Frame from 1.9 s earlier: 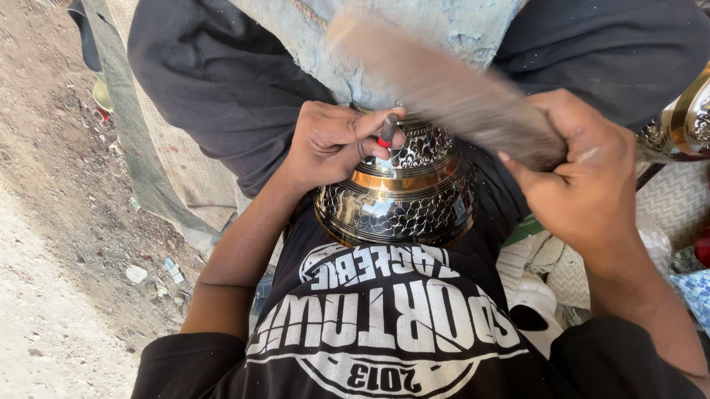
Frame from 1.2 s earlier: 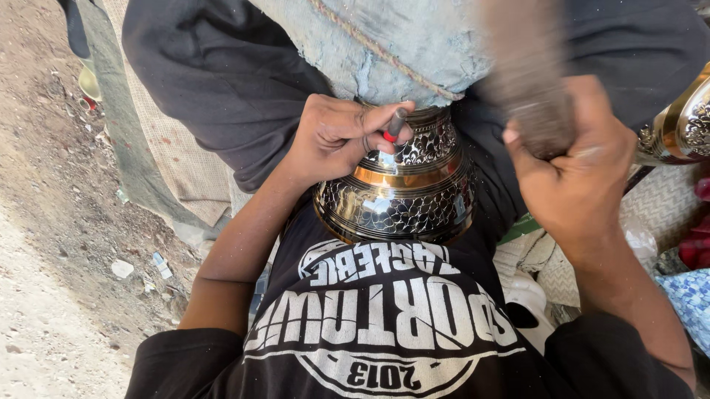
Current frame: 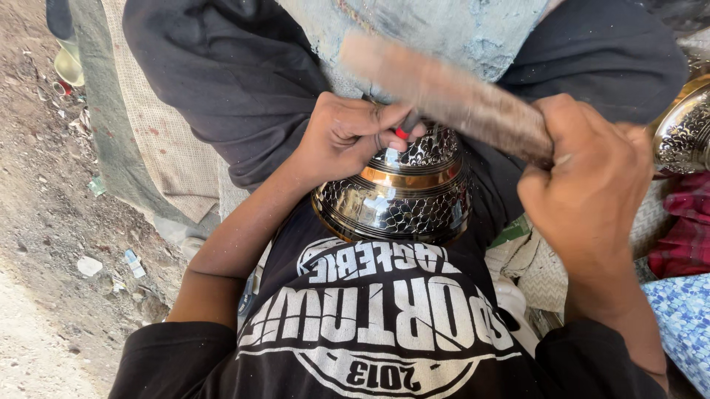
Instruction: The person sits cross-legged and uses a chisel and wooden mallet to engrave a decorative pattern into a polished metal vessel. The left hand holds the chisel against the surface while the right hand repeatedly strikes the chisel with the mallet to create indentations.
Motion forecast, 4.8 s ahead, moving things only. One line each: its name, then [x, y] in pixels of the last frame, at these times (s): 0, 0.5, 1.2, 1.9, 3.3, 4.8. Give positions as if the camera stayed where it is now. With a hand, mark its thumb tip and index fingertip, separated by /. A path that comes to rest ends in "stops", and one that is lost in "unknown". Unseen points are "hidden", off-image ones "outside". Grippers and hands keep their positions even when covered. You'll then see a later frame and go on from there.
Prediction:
wooden mallet stick: [453, 100] [615, 71] [454, 106] [565, 83] [471, 79] [463, 77]
small metal chisel with red band: [406, 129] [421, 135] [417, 138] [422, 131] [429, 126] [432, 121]
left hand: [403, 137]/[416, 130] [400, 136]/[438, 109] [407, 139]/[441, 109] [402, 138]/[439, 108] [410, 136]/[446, 100] [414, 126]/[451, 93]
right hand: [550, 147]/[540, 125] [537, 134]/[564, 93] [527, 131]/[549, 104] [520, 127]/[552, 91] [561, 145]/[557, 112] [566, 132]/[561, 107]

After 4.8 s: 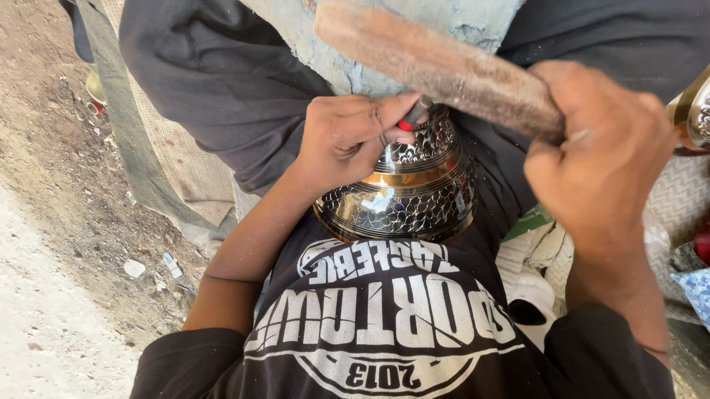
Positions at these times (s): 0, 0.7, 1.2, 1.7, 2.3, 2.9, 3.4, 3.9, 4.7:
wooden mallet stick: [442, 69] [561, 54] [543, 63] [508, 76] [590, 72] [446, 72] [493, 57] [438, 91] [462, 53]
small metal chisel with red band: [410, 119] [408, 118] [407, 117] [371, 99] [396, 109] [386, 116] [376, 113] [373, 120] [362, 115]
left hand: [396, 124]/[423, 90] [397, 127]/[422, 88] [392, 130]/[416, 102] [382, 123]/[371, 69] [404, 125]/[410, 79] [392, 126]/[397, 94] [386, 126]/[387, 93] [380, 125]/[375, 89] [374, 128]/[363, 96]
right hand: [558, 117]/[546, 91] [534, 97]/[551, 60] [520, 118]/[525, 89] [504, 141]/[531, 128] [540, 110]/[573, 84] [568, 110]/[553, 72] [544, 103]/[528, 60] [556, 113]/[544, 49] [526, 88]/[498, 30]

